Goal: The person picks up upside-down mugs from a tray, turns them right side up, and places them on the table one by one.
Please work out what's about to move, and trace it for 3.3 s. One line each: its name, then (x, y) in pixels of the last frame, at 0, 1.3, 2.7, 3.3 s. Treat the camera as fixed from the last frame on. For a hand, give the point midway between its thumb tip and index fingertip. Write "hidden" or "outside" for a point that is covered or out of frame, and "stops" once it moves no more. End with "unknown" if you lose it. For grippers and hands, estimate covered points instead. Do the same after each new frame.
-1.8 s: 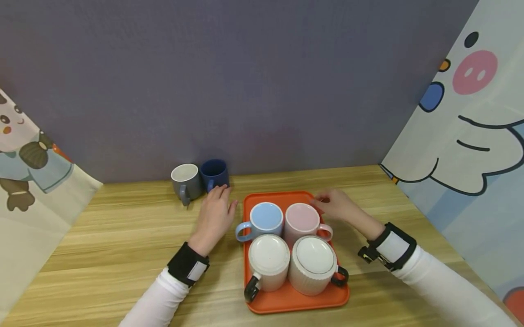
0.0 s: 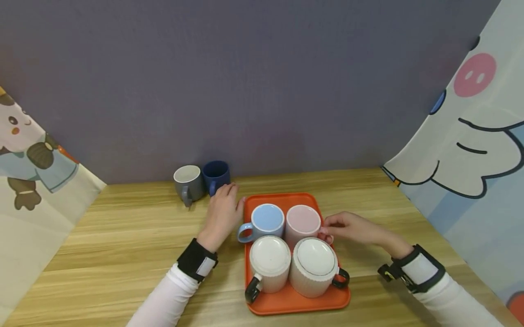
pink mug: (302, 224) (302, 224) (301, 207) (298, 194)

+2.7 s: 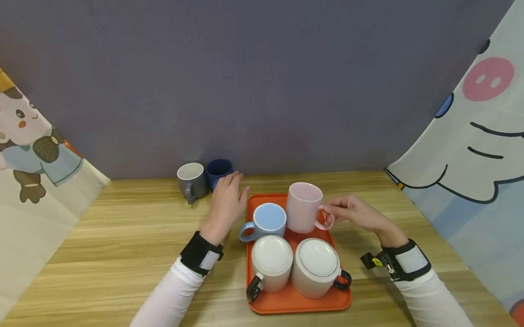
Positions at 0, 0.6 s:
pink mug: (304, 208) (301, 194)
right hand: (328, 215) (325, 202)

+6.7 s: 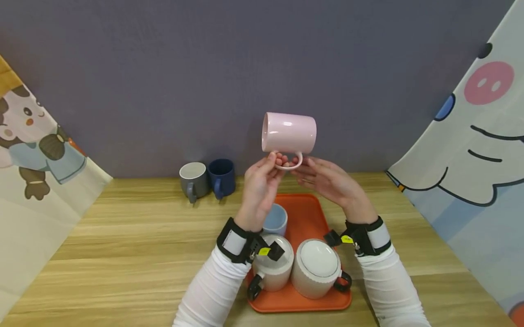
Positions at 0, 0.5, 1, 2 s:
pink mug: (289, 134) (273, 130) (261, 136) (250, 158)
left hand: (278, 153) (264, 151) (255, 155) (245, 170)
right hand: (305, 162) (308, 159) (319, 163) (335, 175)

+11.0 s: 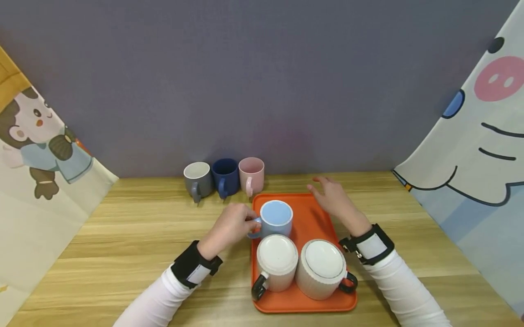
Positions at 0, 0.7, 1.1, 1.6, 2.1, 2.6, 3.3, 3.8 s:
light blue mug: (276, 220) (268, 198) (267, 184) (270, 168) (272, 156) (274, 145) (278, 134) (287, 133)
left hand: (260, 228) (253, 205) (254, 192) (258, 178) (261, 168) (263, 158) (267, 149) (275, 148)
right hand: (314, 183) (316, 181) (312, 180) (303, 177) (296, 174) (292, 174) (284, 162) (287, 159)

